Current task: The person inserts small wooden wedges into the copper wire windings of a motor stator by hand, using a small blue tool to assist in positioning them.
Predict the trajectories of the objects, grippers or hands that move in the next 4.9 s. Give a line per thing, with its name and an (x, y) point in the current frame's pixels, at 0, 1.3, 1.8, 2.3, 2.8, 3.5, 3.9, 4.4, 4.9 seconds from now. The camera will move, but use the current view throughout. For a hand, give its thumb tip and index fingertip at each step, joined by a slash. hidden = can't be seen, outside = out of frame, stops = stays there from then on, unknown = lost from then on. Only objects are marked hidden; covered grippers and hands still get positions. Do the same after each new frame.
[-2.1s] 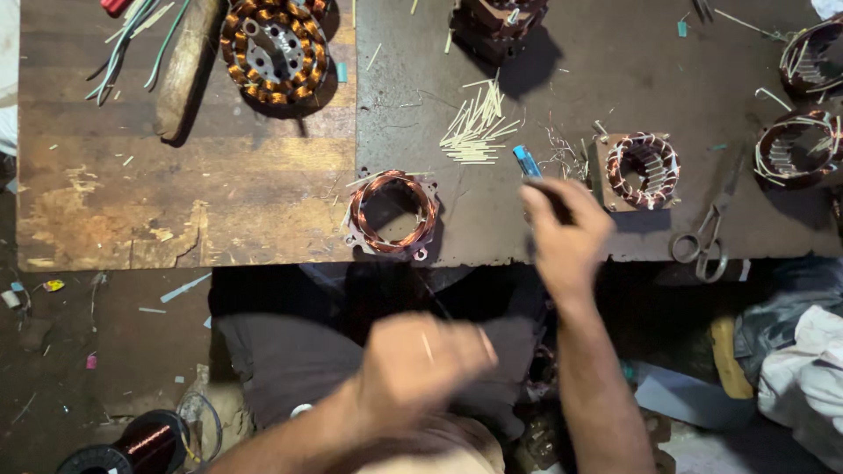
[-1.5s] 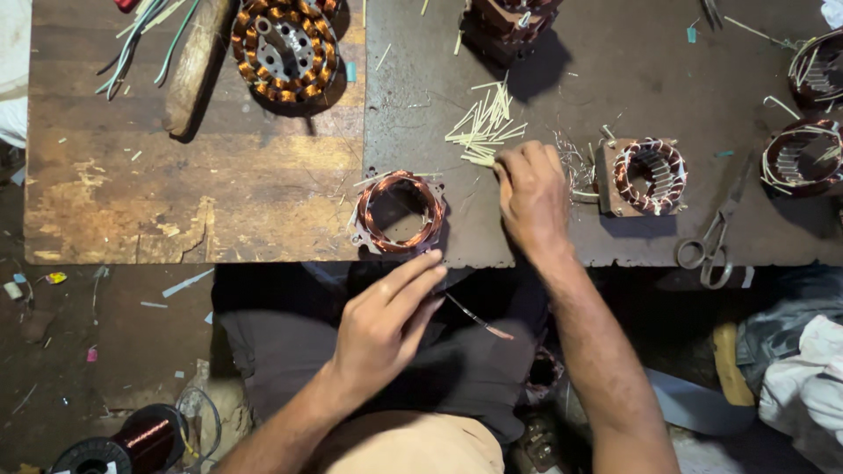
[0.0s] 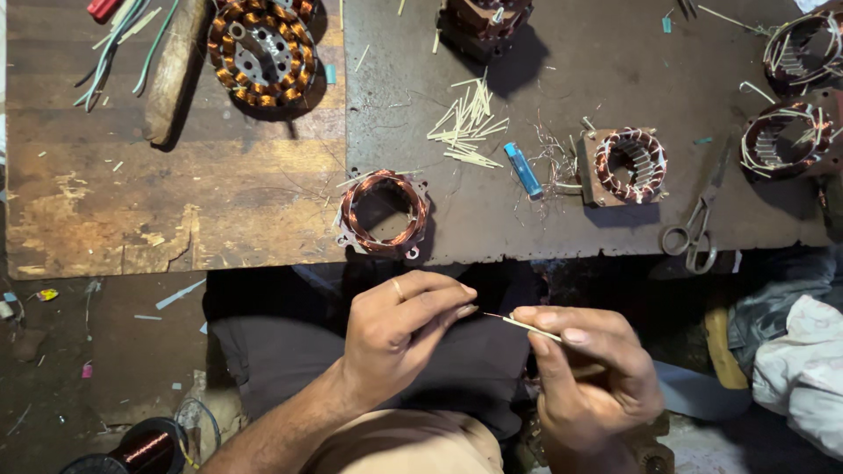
thin cream stick-like sleeve: (532, 328) (496, 314) (443, 293) (402, 278) (388, 268) hidden hidden hidden hidden
left hand: (462, 306)/(466, 290) (466, 314)/(464, 293) (455, 315)/(461, 289) (365, 305)/(329, 254) (397, 284)/(396, 273) (419, 274)/(435, 249) (424, 268)/(434, 258) (424, 273)/(436, 257) (417, 272)/(431, 257)
right hand: (538, 331)/(573, 326) (497, 321)/(540, 289) (457, 298)/(481, 265) (419, 283)/(422, 264) (450, 278)/(454, 266) (459, 262)/(465, 254) (488, 318)/(491, 315) (455, 279)/(460, 267) (477, 290)/(481, 282)

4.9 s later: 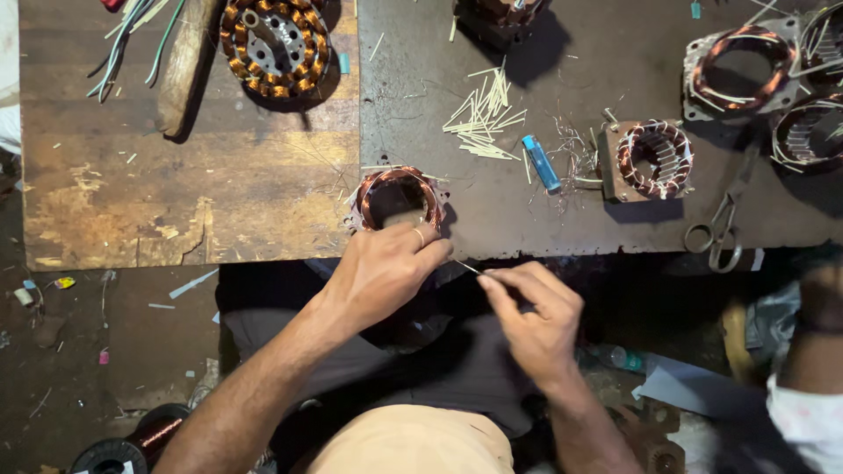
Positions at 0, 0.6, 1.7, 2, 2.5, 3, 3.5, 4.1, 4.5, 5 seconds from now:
left hand: (427, 260)/(442, 246) (428, 262)/(445, 243) (432, 261)/(446, 241) (426, 266)/(445, 245) (425, 270)/(445, 249) (431, 267)/(447, 255) (438, 270)/(449, 254) (437, 268)/(449, 252) (438, 269)/(450, 251) (446, 264)/(453, 251)
right hand: (488, 280)/(493, 272) (461, 259)/(468, 250) (458, 267)/(464, 260) (461, 268)/(469, 264) (459, 275)/(469, 272) (457, 284)/(464, 275) (460, 279)/(470, 277) (463, 270)/(476, 269) (461, 277)/(472, 273) (548, 264)/(563, 252)

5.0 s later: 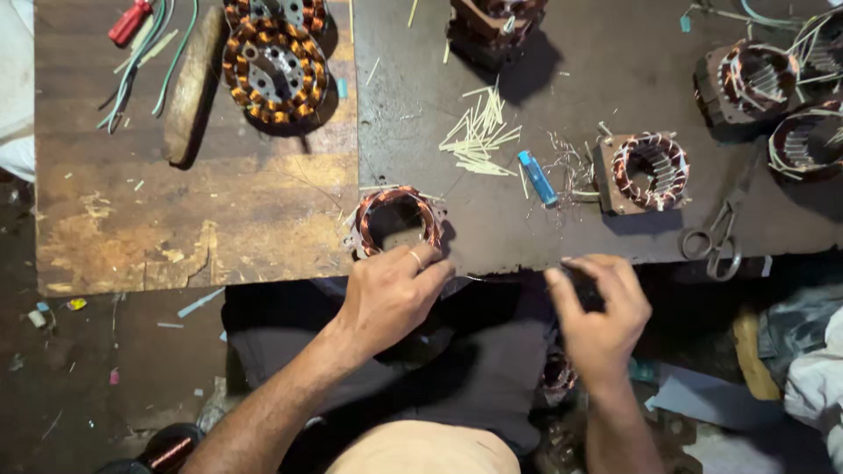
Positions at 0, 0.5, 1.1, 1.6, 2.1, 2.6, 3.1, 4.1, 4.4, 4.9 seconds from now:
thin cream stick-like sleeve: (524, 182) (524, 182) (524, 182) (524, 182) (524, 182) (521, 168) (534, 209) (578, 348) (552, 339) (489, 308)
left hand: (443, 276)/(449, 263) (438, 283)/(449, 266) (435, 283)/(445, 269) (440, 278)/(446, 267) (460, 307)/(468, 288) (474, 381)/(484, 356) (461, 301)/(470, 286) (490, 324)/(494, 309) (490, 324)/(494, 309) (474, 316)/(475, 286)
right hand: (546, 273)/(560, 260) (458, 294)/(465, 284) (465, 282)/(472, 275) (573, 157)/(590, 157) (505, 316)/(506, 309) (519, 171)/(531, 170) (554, 254)/(565, 230) (573, 343)/(599, 339) (549, 335)/(570, 330) (494, 313)/(503, 302)

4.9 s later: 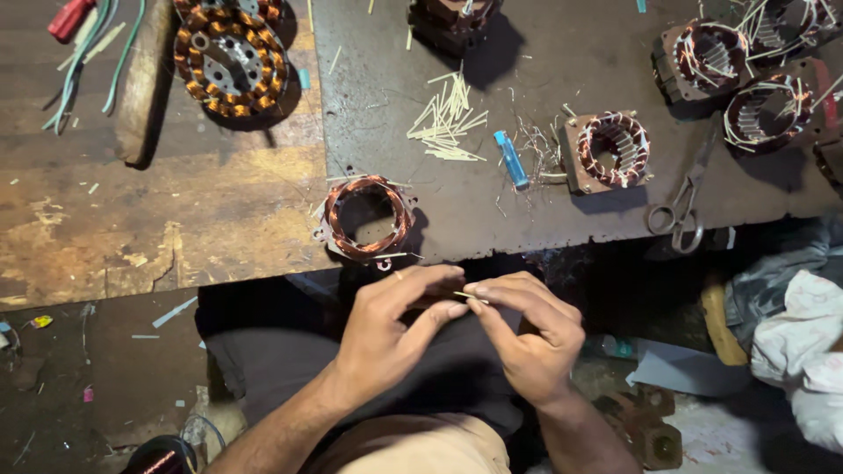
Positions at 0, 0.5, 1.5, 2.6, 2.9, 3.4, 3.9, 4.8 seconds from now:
copper-wound motor stator: (366, 220) (366, 220) (366, 220) (387, 205) (383, 204) (388, 207) (385, 204) (381, 212)
thin cream stick-like sleeve: (470, 298) (414, 266) (409, 264) hidden hidden hidden hidden hidden
left hand: (456, 307)/(455, 276) (466, 383)/(476, 370) (408, 289)/(416, 282) (331, 262)/(305, 219) (399, 296)/(358, 239) (441, 221)/(457, 106) (165, 218)/(173, 212) (350, 268)/(330, 236)
right hand: (475, 302)/(483, 291) (441, 292)/(430, 283) (433, 274)/(439, 276) (456, 240)/(447, 227) (445, 222)/(440, 194) (447, 237)/(445, 218) (445, 239)/(440, 216) (433, 269)/(433, 253)

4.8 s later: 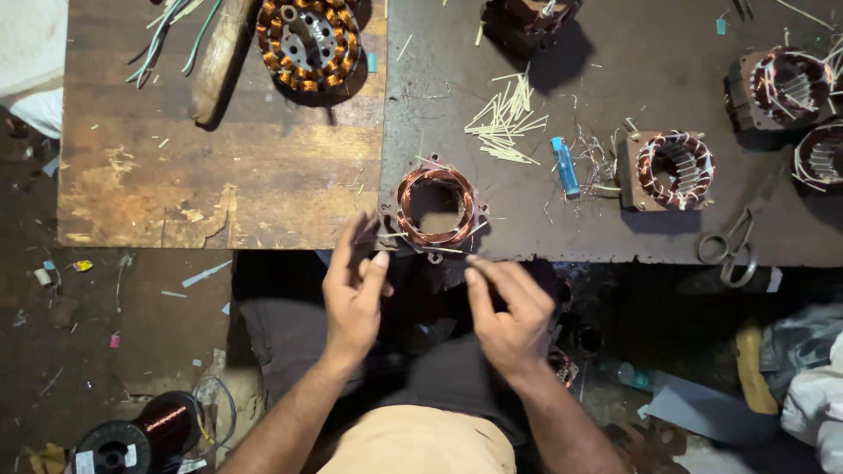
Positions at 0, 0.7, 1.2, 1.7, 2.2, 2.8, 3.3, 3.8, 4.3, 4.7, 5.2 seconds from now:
thin cream stick-like sleeve: hidden hidden hidden (586, 252) (589, 325) (532, 300) (476, 275) (424, 252) (424, 252) hidden hidden
left hand: (383, 261)/(366, 228) (453, 276)/(461, 262) (434, 317)/(433, 301) (493, 280)/(495, 265) (502, 300)/(509, 285) (470, 280)/(474, 261) (484, 284)/(499, 267) (405, 316)/(410, 297) (406, 281)/(386, 235) (422, 267)/(416, 252) (447, 265)/(450, 249)
right hand: (467, 272)/(470, 256) (614, 234)/(615, 241) (502, 134)/(510, 130) (574, 265)/(589, 241) (561, 317)/(582, 312) (520, 301)/(534, 286) (479, 290)/(484, 268) (521, 221)/(520, 202) (492, 249)/(488, 225) (477, 222)/(478, 210) (527, 256)/(526, 248)

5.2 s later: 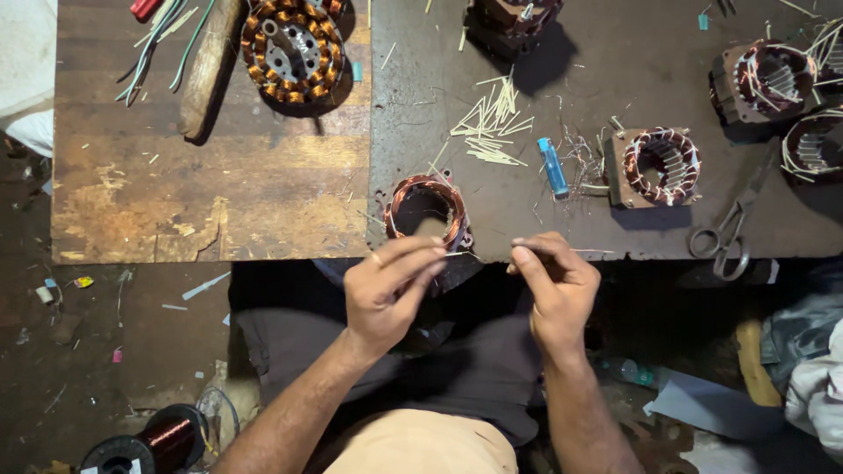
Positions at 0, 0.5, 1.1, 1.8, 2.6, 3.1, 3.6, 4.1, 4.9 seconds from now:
left hand: (437, 265)/(439, 249) (462, 271)/(471, 257) (464, 275)/(474, 245) (464, 269)/(464, 257) (451, 275)/(469, 260) stops
right hand: (518, 253)/(516, 246) (498, 316)/(500, 307) (490, 287)/(496, 276) (590, 264)/(601, 261) (486, 279)/(493, 270) (562, 261)/(571, 255) (478, 289)/(485, 279) (474, 288)/(480, 277) (480, 285)/(487, 281)

